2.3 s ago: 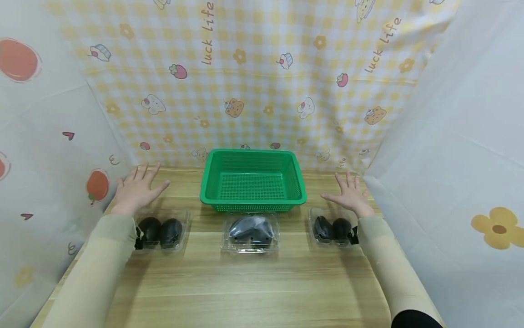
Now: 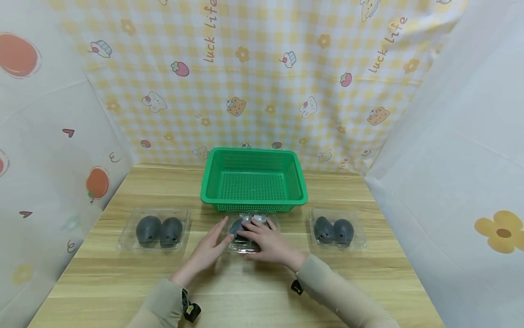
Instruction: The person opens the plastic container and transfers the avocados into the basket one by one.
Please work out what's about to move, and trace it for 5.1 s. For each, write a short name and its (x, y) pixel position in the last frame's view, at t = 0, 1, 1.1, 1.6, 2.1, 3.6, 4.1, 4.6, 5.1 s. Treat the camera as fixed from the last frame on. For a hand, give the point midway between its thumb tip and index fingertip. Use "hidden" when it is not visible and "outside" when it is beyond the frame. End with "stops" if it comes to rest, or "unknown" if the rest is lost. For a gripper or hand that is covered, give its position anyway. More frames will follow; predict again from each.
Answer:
left hand: (226, 227) (226, 237) stops
right hand: (237, 246) (237, 240) (237, 240) (238, 239) (237, 240) (255, 245) stops

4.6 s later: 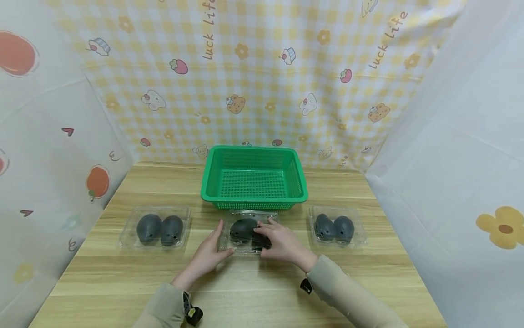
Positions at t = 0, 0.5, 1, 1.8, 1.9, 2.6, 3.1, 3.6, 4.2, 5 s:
right hand: (254, 242) (255, 241) (255, 241) (257, 238) (257, 238) (258, 233) (260, 230) (261, 228) (265, 226) (276, 218)

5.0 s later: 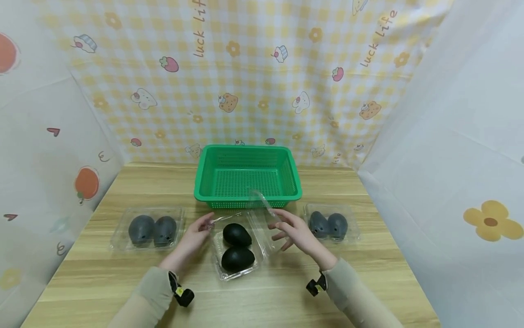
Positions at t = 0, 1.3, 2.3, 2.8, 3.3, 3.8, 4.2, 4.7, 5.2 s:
left hand: (206, 224) (208, 217) (208, 212) (208, 211) (206, 218) (205, 225) stops
right hand: (270, 217) (288, 228) (290, 238) (287, 241) (287, 245) (286, 241) (290, 243) stops

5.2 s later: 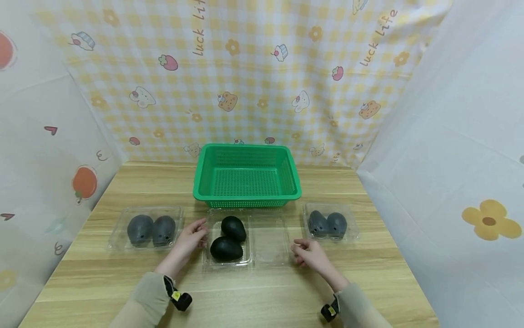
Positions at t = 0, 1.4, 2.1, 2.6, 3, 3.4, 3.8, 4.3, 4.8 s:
right hand: (290, 245) (229, 224) (221, 226) stops

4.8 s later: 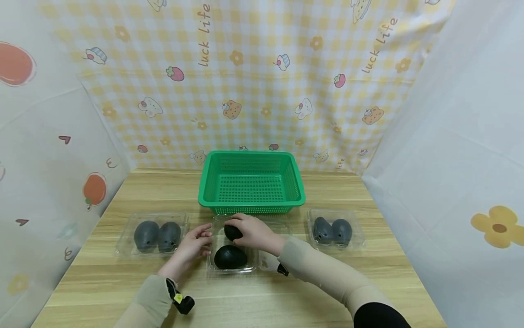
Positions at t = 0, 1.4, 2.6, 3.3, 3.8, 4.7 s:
dark avocado: (235, 232) (239, 227) (247, 218) (249, 211) (249, 206) (253, 198)
right hand: (225, 234) (230, 229) (238, 220) (240, 213) (240, 209) (244, 200)

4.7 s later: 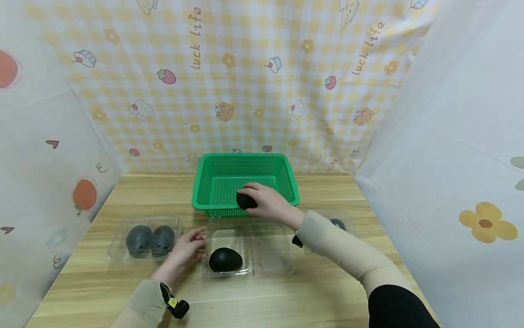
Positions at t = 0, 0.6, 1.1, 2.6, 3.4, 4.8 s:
dark avocado: (247, 200) (254, 194) (256, 189) (263, 178) (268, 175) (268, 174)
right hand: (238, 202) (245, 195) (247, 191) (255, 179) (259, 175) (260, 173)

